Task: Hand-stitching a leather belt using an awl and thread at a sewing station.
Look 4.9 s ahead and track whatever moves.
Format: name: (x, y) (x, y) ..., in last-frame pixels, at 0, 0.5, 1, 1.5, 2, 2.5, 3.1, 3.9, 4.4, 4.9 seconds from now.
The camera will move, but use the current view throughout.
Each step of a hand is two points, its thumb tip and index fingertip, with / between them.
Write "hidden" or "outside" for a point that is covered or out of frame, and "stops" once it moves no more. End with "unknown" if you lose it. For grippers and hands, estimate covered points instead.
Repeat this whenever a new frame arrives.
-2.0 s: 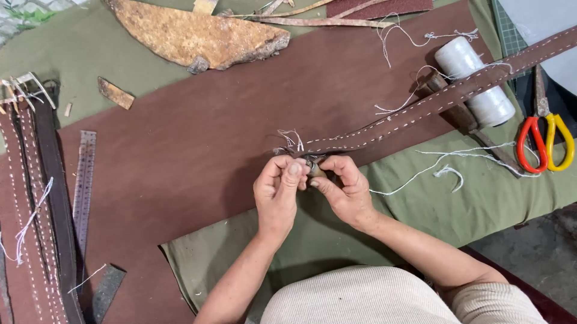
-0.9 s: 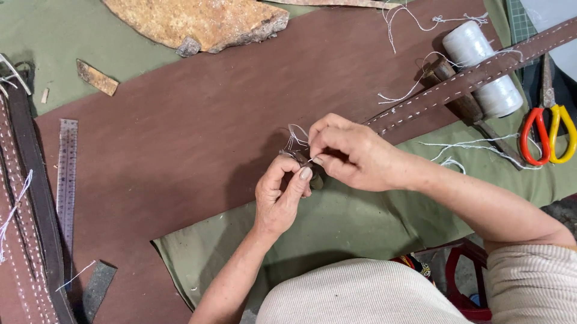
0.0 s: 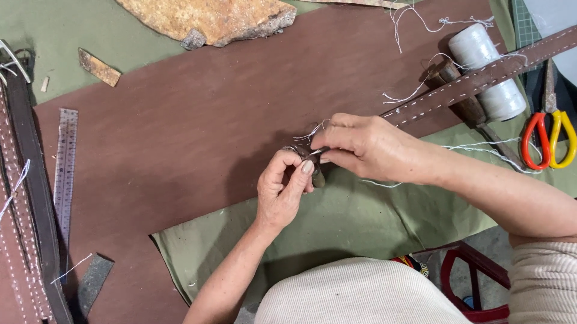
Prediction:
brown leather belt with white stitching: (440, 97) (445, 98) (432, 101) (423, 103) (419, 104) (415, 107) (415, 107) (410, 106) (415, 109) (415, 108)
wooden-handled stitching awl: (317, 175) (319, 176) (300, 171) (294, 170) hidden hidden hidden (306, 182) (304, 173) (301, 181)
white stitching thread: (313, 140) (320, 139) (300, 141) (297, 138) (278, 143) (294, 144) (307, 143) (283, 147) (291, 137) (298, 136)
left hand: (308, 162)/(306, 173) (317, 156)/(314, 168) (316, 154)/(311, 164) (311, 153)/(306, 165) (311, 153)/(306, 162) (308, 151)/(303, 162) (310, 154)/(305, 167) (298, 157)/(293, 167) (294, 154)/(296, 146) (292, 152)/(292, 133)
right hand: (321, 157)/(313, 149) (327, 131)/(327, 135) (300, 133)/(296, 133) (305, 126)/(303, 130) (293, 137)/(289, 139) (311, 147)/(304, 147) (329, 140)/(324, 141) (300, 161)/(308, 169) (306, 148)/(296, 156) (315, 129)/(308, 137)

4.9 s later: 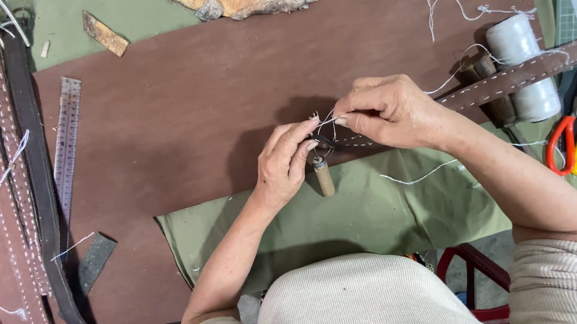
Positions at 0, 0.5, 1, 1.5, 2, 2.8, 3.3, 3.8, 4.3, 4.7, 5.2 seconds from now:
brown leather belt with white stitching: (458, 101) (455, 102) (446, 107) (449, 112) (440, 107) (447, 109) (449, 111) (448, 111) (438, 111) stops
wooden-handled stitching awl: (322, 171) (309, 176) (307, 172) (316, 178) (317, 154) (330, 166) (332, 173) (333, 172) (331, 180) (333, 184) (335, 188)
white stitching thread: (326, 122) (326, 125) (320, 129) (325, 131) (329, 116) (329, 116) (329, 116) (318, 121) (302, 124) (296, 121) (293, 135)
left hand: (313, 139)/(316, 118) (318, 148)/(317, 130) (305, 139)/(303, 115) (312, 142)/(315, 132) (290, 125)/(293, 120) (302, 134)/(301, 124) (306, 135)/(306, 126) (305, 142)/(303, 134) (307, 148)/(307, 140) (306, 154)/(303, 143) (303, 149)/(300, 150)
right hand: (343, 116)/(334, 124) (337, 112)/(331, 116) (334, 131)/(335, 137) (336, 132)/(332, 137) (332, 157)/(332, 145) (335, 153)/(319, 170) (337, 166)/(326, 179) (340, 171)/(326, 179) (339, 177)/(323, 183) (343, 183)/(325, 189) (343, 182)/(323, 191)

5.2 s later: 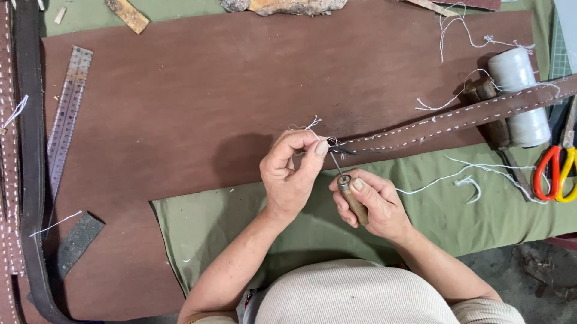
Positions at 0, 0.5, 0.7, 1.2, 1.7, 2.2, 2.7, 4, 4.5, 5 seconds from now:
brown leather belt with white stitching: (457, 120) (453, 120) (452, 121) (455, 126) (459, 119) (458, 121) (465, 123) (460, 144) (455, 142) (449, 151)
wooden-handled stitching awl: (346, 187) (347, 188) (344, 190) (346, 187) (344, 179) (341, 176) (341, 180) (343, 187) (371, 191) (334, 149)
white stitching thread: (316, 129) (315, 129) (317, 128) (309, 125) (308, 123) (305, 121) (306, 122) (297, 126) (303, 119) (294, 123)
left hand: (323, 143)/(320, 144) (320, 140)/(318, 140) (327, 142)/(325, 142) (322, 138)/(318, 135) (313, 139)/(321, 133) (318, 136)/(318, 133) (314, 137)/(315, 135) (311, 140)/(311, 139) (308, 142)/(304, 133) (314, 149)/(309, 137)
right hand: (356, 182)/(334, 189) (354, 180)/(335, 192) (350, 182)/(333, 194) (353, 181)/(336, 191) (352, 171)/(334, 181) (350, 165)/(330, 178) (349, 169)/(330, 184) (347, 179)/(334, 186) (345, 184)/(353, 183) (327, 148)/(327, 139)

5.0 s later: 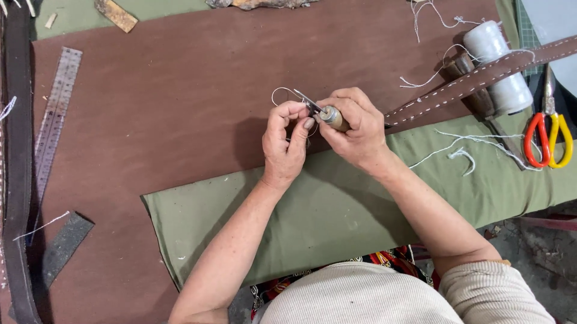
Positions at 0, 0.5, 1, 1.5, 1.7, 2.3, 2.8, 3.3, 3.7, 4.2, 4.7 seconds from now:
brown leather belt with white stitching: (440, 98) (433, 97) (429, 91) (426, 91) (426, 91) (427, 95) stops
wooden-handled stitching awl: (328, 114) (329, 93) (337, 96) (334, 91) (343, 82) (346, 83) (336, 90) (346, 85) (341, 91) (348, 87) (338, 93)
white stitching thread: (287, 91) (292, 90) (294, 90) (294, 91) (297, 93) (302, 96) (301, 96) (320, 98) stops
left hand: (308, 117)/(302, 105) (306, 111)/(296, 99) stops
right hand: (321, 115)/(320, 104) (320, 100)/(320, 96) (322, 98)/(322, 91) (322, 96)/(318, 91) (323, 95)/(322, 90) (325, 100)/(326, 93) (318, 99)/(318, 92) (327, 97)/(326, 93) (322, 100)/(320, 87) (329, 94)/(328, 89) (318, 99)/(319, 90)

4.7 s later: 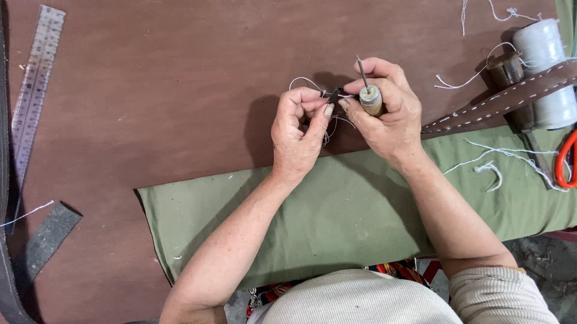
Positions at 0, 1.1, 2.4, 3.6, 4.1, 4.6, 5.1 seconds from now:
wooden-handled stitching awl: (370, 95) (376, 115) (393, 100) (457, 215) (408, 101) (396, 74) (394, 79)
white stitching thread: (343, 96) (346, 109) (345, 111) (346, 161) stops
left hand: (328, 108)/(317, 99) (327, 106)/(317, 100) (326, 106)/(316, 100) (321, 103)/(310, 101) (321, 102)/(309, 97) (309, 100)/(311, 82) (321, 101)/(325, 101)
right hand: (344, 99)/(348, 89) (362, 118)/(361, 110) (357, 121)/(361, 120) (419, 232)/(419, 221) (373, 113)/(380, 83) (358, 90)/(369, 74) (355, 98)/(364, 84)

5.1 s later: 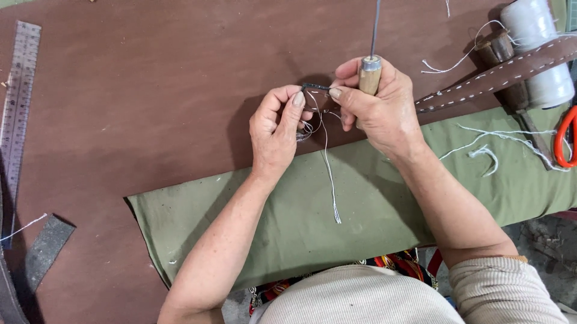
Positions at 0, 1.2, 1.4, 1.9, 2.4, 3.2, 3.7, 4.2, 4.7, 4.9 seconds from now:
brown leather belt with white stitching: (458, 94) (480, 84) (478, 85) (479, 85) (481, 76) (485, 79) (485, 81) (490, 75) (485, 74) (485, 75)
wooden-handled stitching awl: (371, 68) (401, 153) (381, 145) (385, 167) (359, 184) (375, 202) (354, 219) (336, 230) (329, 230) (326, 232)
white stitching thread: (325, 153) (325, 153) (336, 166) (341, 159) (341, 161) (351, 153) (346, 158) (336, 166) stops
left hand: (299, 97)/(304, 96) (332, 130)/(336, 127) (333, 130)/(333, 128) (337, 138)/(343, 135) (338, 139)/(342, 137) (343, 146)/(345, 136) (343, 142)/(344, 136) (338, 134)/(344, 135) stops
right hand: (333, 91)/(341, 76) (363, 148)/(367, 142) (344, 141)/(355, 127) (351, 155)/(356, 153) (341, 168)/(341, 171) (352, 174)/(354, 175) (340, 193)/(338, 194) (325, 209)/(326, 207) (320, 211)/(319, 211) (317, 212)/(315, 209)

